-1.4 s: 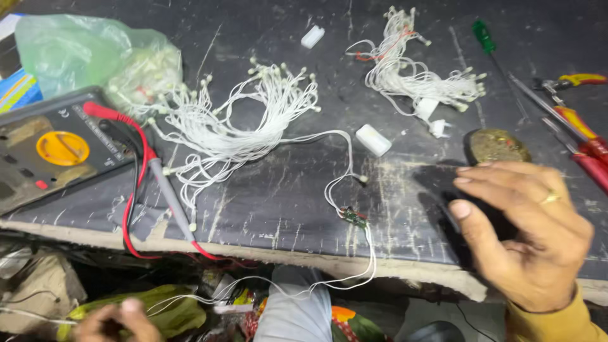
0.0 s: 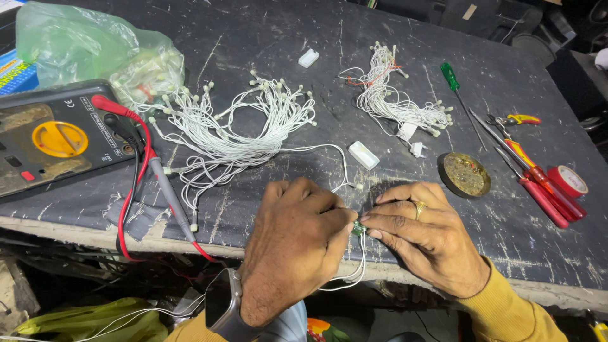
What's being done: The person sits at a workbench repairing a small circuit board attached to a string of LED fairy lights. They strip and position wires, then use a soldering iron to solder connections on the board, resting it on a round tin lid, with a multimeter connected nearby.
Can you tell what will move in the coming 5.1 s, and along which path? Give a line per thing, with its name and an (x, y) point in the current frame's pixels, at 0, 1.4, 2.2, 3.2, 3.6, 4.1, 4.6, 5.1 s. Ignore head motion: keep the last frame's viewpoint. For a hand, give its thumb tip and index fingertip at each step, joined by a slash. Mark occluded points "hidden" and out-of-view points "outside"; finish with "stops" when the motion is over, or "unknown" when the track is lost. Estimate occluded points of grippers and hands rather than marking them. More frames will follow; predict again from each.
small green circuit board with white wires: (358, 228) (363, 229) (364, 222) (358, 209) (374, 223) (355, 220) (361, 216) (361, 216)
red-handled blade tool: (537, 195) (537, 195) (537, 195) (537, 195) (537, 195) (537, 195) (562, 189) (588, 182)
left hand: (352, 228)/(349, 218) (353, 233)/(351, 224) (350, 222)/(350, 216) (349, 210)/(345, 209) (345, 228)/(346, 216) (326, 225)/(333, 205) (330, 221)/(318, 186) (466, 211)/(479, 122)
right hand: (375, 237)/(365, 220) (375, 239)/(368, 228) (383, 233)/(382, 218) (368, 203)/(366, 194) (395, 255)/(390, 220) (535, 173)/(537, 164) (532, 171)/(543, 175) (594, 186)/outside

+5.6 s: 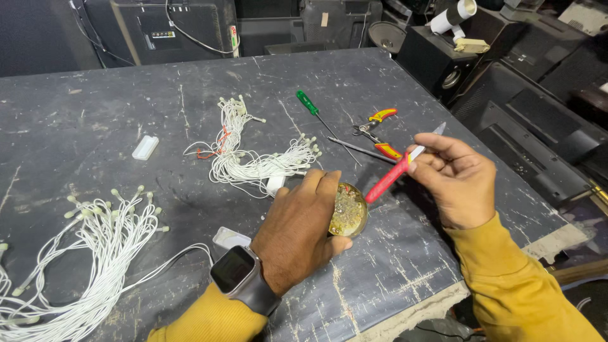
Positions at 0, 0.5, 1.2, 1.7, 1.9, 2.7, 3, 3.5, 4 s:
red-handled blade tool: (396, 171) (488, 152) (396, 174) (394, 177) (394, 178) (432, 164) (443, 228) (340, 250) (316, 239)
round tin of solder flux: (345, 210) (345, 208) (345, 217) (344, 218) (345, 218) (330, 207) stops
left hand: (345, 248)/(335, 175) (345, 248)/(340, 170) (332, 241)/(341, 179) (332, 244)/(340, 178) (333, 242)/(342, 177) (337, 212)/(330, 147) (229, 321)/(210, 318) outside/(220, 327) outside/(232, 325)
right hand: (413, 164)/(418, 139) (429, 149)/(413, 152) (351, 214)/(342, 210) (352, 217)/(343, 211) (351, 216)/(344, 212) (400, 173)/(399, 173) (398, 225)/(388, 213) (312, 266)/(305, 257) (300, 266)/(301, 249)

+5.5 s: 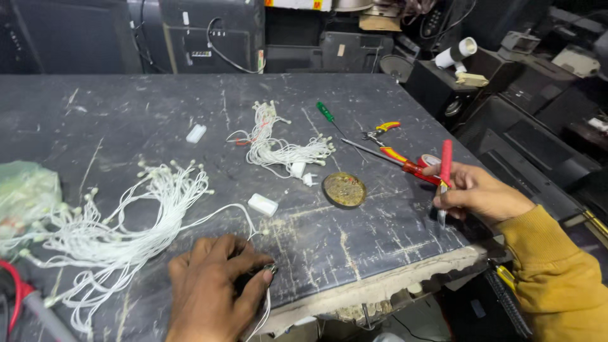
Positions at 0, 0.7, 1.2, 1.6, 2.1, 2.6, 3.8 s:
small green circuit board with white wires: (270, 269) (256, 281) (293, 272) (332, 270) (362, 268) hidden hidden
red-handled blade tool: (445, 176) (401, 170) stops
round tin of solder flux: (344, 190) (343, 217) (348, 213) stops
yellow soldering iron: (505, 277) (505, 277) (505, 277) (560, 276) (457, 156) (379, 140) (388, 148)
left hand: (267, 277)/(267, 259) (258, 286)/(254, 274) (295, 270)/(294, 259) (328, 275)/(326, 261) (350, 270)/(351, 260) (359, 263)/(353, 269) (360, 268)/(352, 257)
right hand: (437, 200)/(424, 175) (356, 239)/(338, 174) (553, 307)/(505, 293) (590, 293)/(573, 285) (494, 175)/(477, 184) (417, 156)/(414, 162) (411, 156)/(409, 162)

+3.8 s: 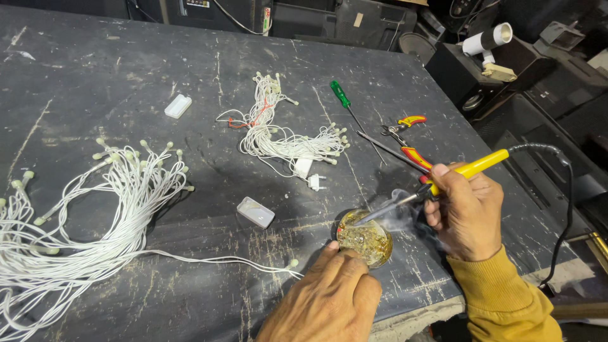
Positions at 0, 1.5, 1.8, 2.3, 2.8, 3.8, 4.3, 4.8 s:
yellow soldering iron: (448, 180) (448, 188) (446, 187) (453, 193) (459, 200) (447, 206) (443, 209) (444, 211)
left hand: (367, 304)/(358, 288) (364, 315)/(352, 316) (362, 313)/(351, 317) (334, 278)/(328, 264) (336, 271)/(324, 274) (334, 275)/(324, 279) stops
right hand: (443, 168)/(439, 175) (433, 185)/(428, 189) (433, 184)/(428, 188) (439, 177)/(434, 186) (442, 175)/(436, 184) (425, 183)/(422, 192) stops

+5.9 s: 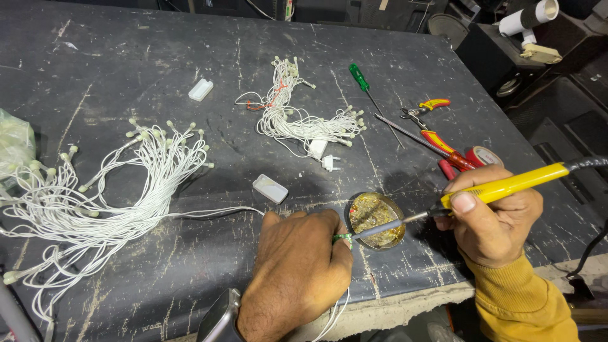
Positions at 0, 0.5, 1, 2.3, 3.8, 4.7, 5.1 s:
small green circuit board with white wires: (342, 237) (343, 235) (342, 235) (339, 233) (339, 230) (338, 231) (338, 224)
yellow soldering iron: (470, 198) (473, 193) (472, 197) (475, 199) (478, 201) (480, 199) (482, 172)
left hand: (342, 249)/(333, 250) (343, 248)/(334, 245) (342, 248)/(336, 244) (344, 242)/(334, 243) (343, 239)/(333, 242) (345, 238)/(336, 242) (345, 229)/(342, 224)
right hand: (463, 195)/(452, 195) (473, 191)/(459, 192) (468, 197)/(456, 195) (469, 200)/(459, 196) (471, 203)/(460, 198) (476, 199)/(464, 193) (489, 165)/(470, 167)

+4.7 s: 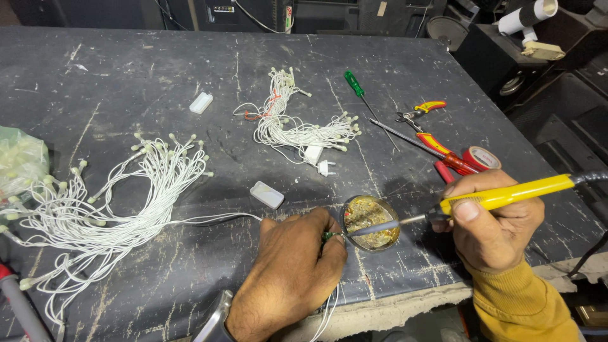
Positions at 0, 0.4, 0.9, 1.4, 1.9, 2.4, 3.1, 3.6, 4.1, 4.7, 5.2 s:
yellow soldering iron: (470, 201) (473, 174) (505, 184) (500, 247) (489, 263) (484, 264) (474, 294) (473, 284) (474, 284) (474, 278) (478, 276)
left hand: (338, 242)/(330, 246) (338, 233)/(336, 229) (335, 235)/(336, 233) (336, 243)/(340, 238) (336, 244)/(337, 235) (336, 244)/(337, 236) (333, 243)/(332, 236) (333, 240)/(332, 234) (333, 240)/(332, 238) stops
right hand: (465, 201)/(455, 196) (479, 167)/(462, 170) (517, 174)/(499, 174) (514, 247)/(495, 238) (492, 263)/(483, 249) (478, 264)/(476, 248) (459, 289)/(469, 269) (464, 283)/(472, 265) (461, 280)/(471, 265) (463, 276)/(471, 261) (471, 273)/(475, 259)

